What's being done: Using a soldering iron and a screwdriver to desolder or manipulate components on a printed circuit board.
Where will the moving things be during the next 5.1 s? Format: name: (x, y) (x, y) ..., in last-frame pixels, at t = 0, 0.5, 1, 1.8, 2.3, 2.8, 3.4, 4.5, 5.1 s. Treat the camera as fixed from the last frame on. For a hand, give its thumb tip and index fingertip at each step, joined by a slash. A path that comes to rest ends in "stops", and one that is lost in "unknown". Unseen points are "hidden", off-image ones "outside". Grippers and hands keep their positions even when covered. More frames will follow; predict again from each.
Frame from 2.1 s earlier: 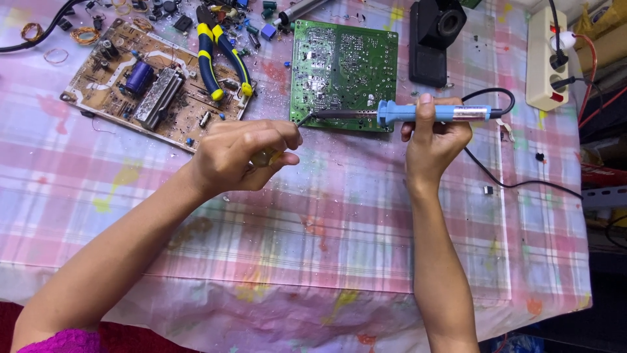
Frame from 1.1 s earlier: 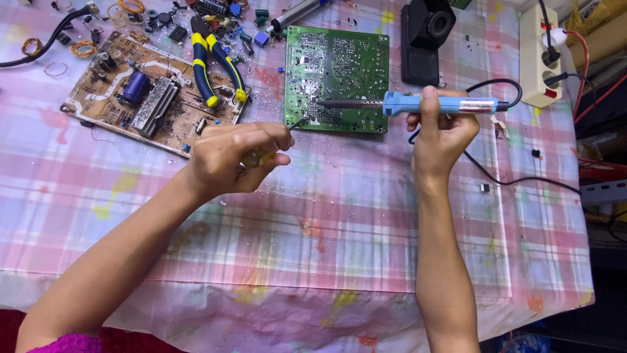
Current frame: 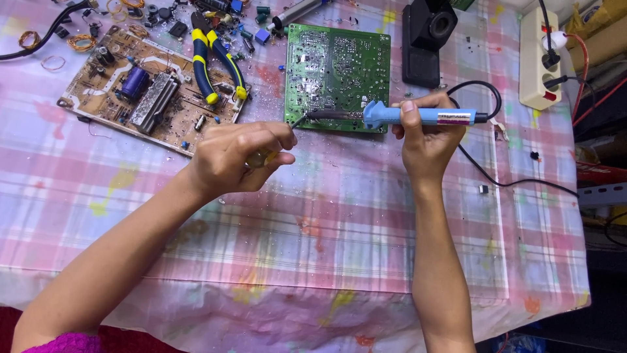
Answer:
light blue soldering iron: (390, 116) (498, 105) (475, 107) (489, 108) (487, 106) (485, 106) (465, 111) (456, 111) (461, 108)
yellow-handled screwdriver: (275, 144) (296, 137) (299, 109) hidden hidden hidden (295, 106) (301, 120) (303, 123)
left hand: (295, 155)/(279, 151) (319, 185)/(317, 185) (348, 141)/(341, 142) unknown
right hand: (406, 96)/(404, 107) (527, 103)/(516, 108) (493, 98)/(488, 104) (505, 105)/(500, 105) (505, 103)/(501, 105) (503, 103)/(499, 103) (497, 98)/(482, 104) (488, 92)/(473, 103) (492, 94)/(477, 104)

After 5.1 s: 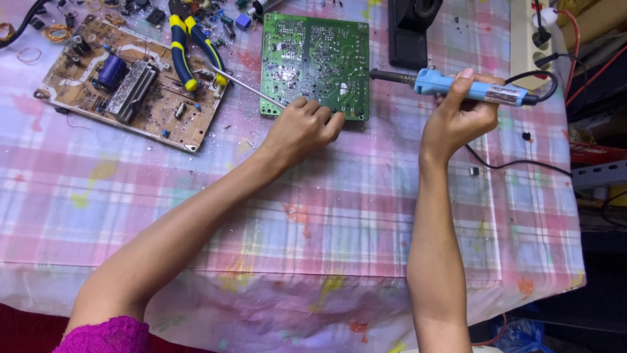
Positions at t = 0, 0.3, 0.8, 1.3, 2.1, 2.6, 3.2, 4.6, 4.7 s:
light blue soldering iron: (444, 85) (435, 84) (434, 88) (441, 90) (427, 91) (425, 91) (407, 42) (404, 28) (405, 27)
yellow-handled screwdriver: (286, 109) (280, 100) (291, 111) (281, 93) (286, 98) (284, 97) (286, 96) (300, 63) (294, 67)
left hand: (335, 118)/(326, 125) (334, 112)/(324, 118) (323, 116)/(307, 119) (301, 90)/(299, 97) (309, 96)/(299, 103) (308, 94)/(297, 100) (310, 94)/(298, 99) (322, 72)/(310, 52) (314, 74)/(300, 59)
right hand: (474, 68)/(461, 80) (460, 68)/(449, 82) (462, 71)/(452, 80) (470, 75)/(458, 86) (459, 74)/(449, 86) (459, 73)/(450, 86) (411, 15)/(414, 27) (404, 8)/(410, 16) (404, 5)/(410, 16)

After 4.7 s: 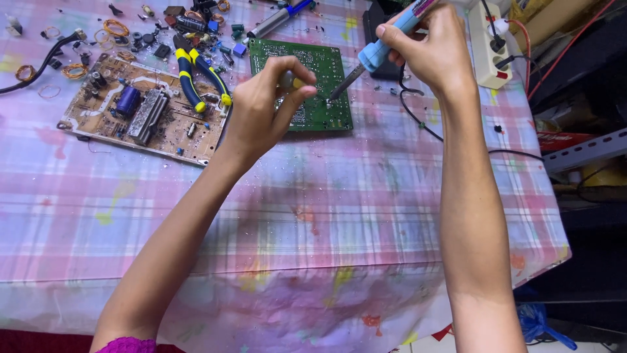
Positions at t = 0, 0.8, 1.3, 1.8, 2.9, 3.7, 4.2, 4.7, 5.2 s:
light blue soldering iron: (382, 45) (380, 33) (382, 32) (386, 40) (405, 62) (406, 86) (405, 91) (391, 128) (396, 117)
yellow-handled screwdriver: (298, 83) (301, 113) (299, 117) (296, 114) (297, 107) (298, 107) (291, 104) (269, 76) (274, 78)
left hand: (314, 87)/(302, 76) (318, 127)/(310, 112) (318, 126)/(309, 121) (301, 119)/(289, 114) (309, 111)/(295, 105) (311, 114)/(298, 108) (302, 106)/(287, 102) (244, 60)/(238, 61) (251, 61)/(243, 61)
right hand: (380, 28)/(385, 36) (374, 22)/(381, 25) (376, 27)/(377, 24) (380, 30)/(382, 33) (407, 45)/(404, 50) (416, 69)/(412, 77) (417, 75)/(416, 81) (399, 117)/(395, 125) (407, 103)/(398, 117)

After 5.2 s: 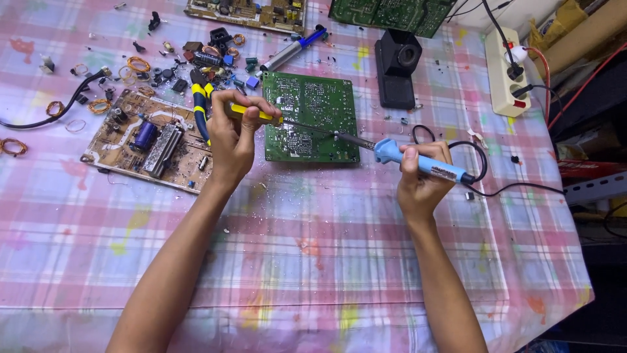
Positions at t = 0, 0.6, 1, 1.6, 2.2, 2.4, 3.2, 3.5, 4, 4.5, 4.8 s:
light blue soldering iron: (402, 157) (413, 131) (412, 135) (412, 135) (411, 135) (412, 135) (410, 116) (405, 107) (392, 108) (391, 98) (390, 100)
yellow-handled screwdriver: (278, 120) (282, 120) (279, 122) (280, 124) (280, 122) (280, 122) (292, 136) stops
left hand: (255, 106)/(249, 104) (262, 109)/(255, 107) (265, 111)/(257, 109) (265, 113)/(257, 112) (264, 113)/(256, 111) (265, 113)/(257, 112) (293, 134)/(283, 128) (291, 136)/(281, 131) stops
right hand: (412, 144)/(404, 156) (430, 114)/(416, 125) (429, 118)/(416, 128) (430, 119)/(418, 128) (428, 119)/(418, 128) (427, 118)/(418, 128) (417, 98)/(414, 109) (402, 94)/(406, 96) (385, 97)/(391, 95) (384, 84)/(388, 90) (383, 85)/(386, 91)

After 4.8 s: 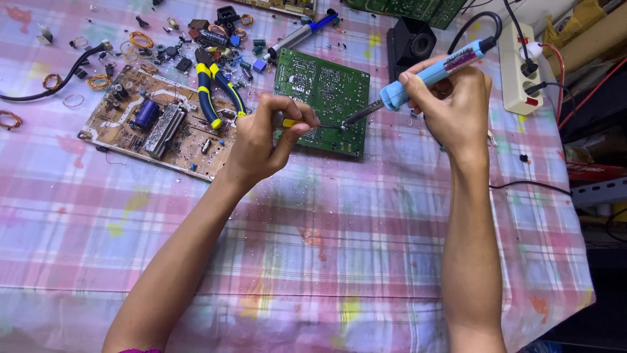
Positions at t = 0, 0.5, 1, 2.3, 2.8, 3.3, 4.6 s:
light blue soldering iron: (409, 87) (429, 116) (435, 122) (432, 123) (429, 123) (420, 113) (409, 85)
right hand: (403, 72)/(405, 78) (443, 101)/(438, 112) (457, 105)/(445, 115) (458, 106)/(445, 114) (453, 105)/(440, 115) (434, 93)/(430, 106) (400, 76)/(405, 76)

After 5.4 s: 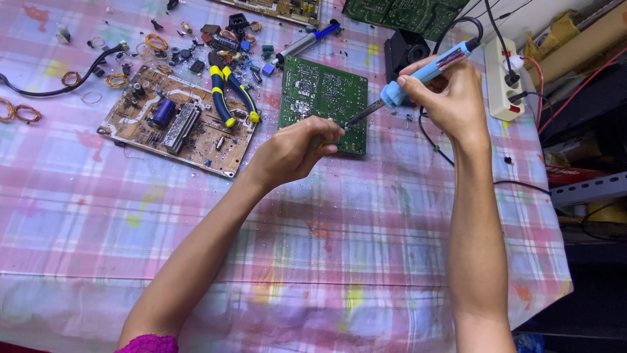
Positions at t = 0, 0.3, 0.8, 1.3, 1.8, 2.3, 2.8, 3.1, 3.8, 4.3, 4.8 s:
light blue soldering iron: (405, 85) (405, 83) (405, 83) (401, 80) (421, 100) (428, 130) (424, 131) (424, 131) (425, 132) (420, 94) (403, 74)
yellow-handled screwdriver: (321, 139) (320, 137) (322, 142) (329, 154) (328, 153) (332, 155) stops
left hand: (334, 147)/(331, 138) (335, 144)/(335, 131) (336, 151)/(335, 142) (347, 161)/(338, 154) (347, 156)/(340, 154) (350, 158)/(344, 155) (350, 157)/(346, 152) (349, 159)/(345, 154) (351, 159)/(346, 155) (350, 160)/(343, 154) (351, 161)/(338, 154)
right hand: (401, 78)/(402, 77) (400, 72)/(401, 75) (400, 72)/(401, 76) (394, 71)/(398, 73) (427, 84)/(428, 98) (446, 118)/(438, 125) (442, 118)/(434, 124) (442, 118)/(433, 124) (443, 119)/(436, 125) (425, 77)/(425, 86) (401, 59)/(402, 69)

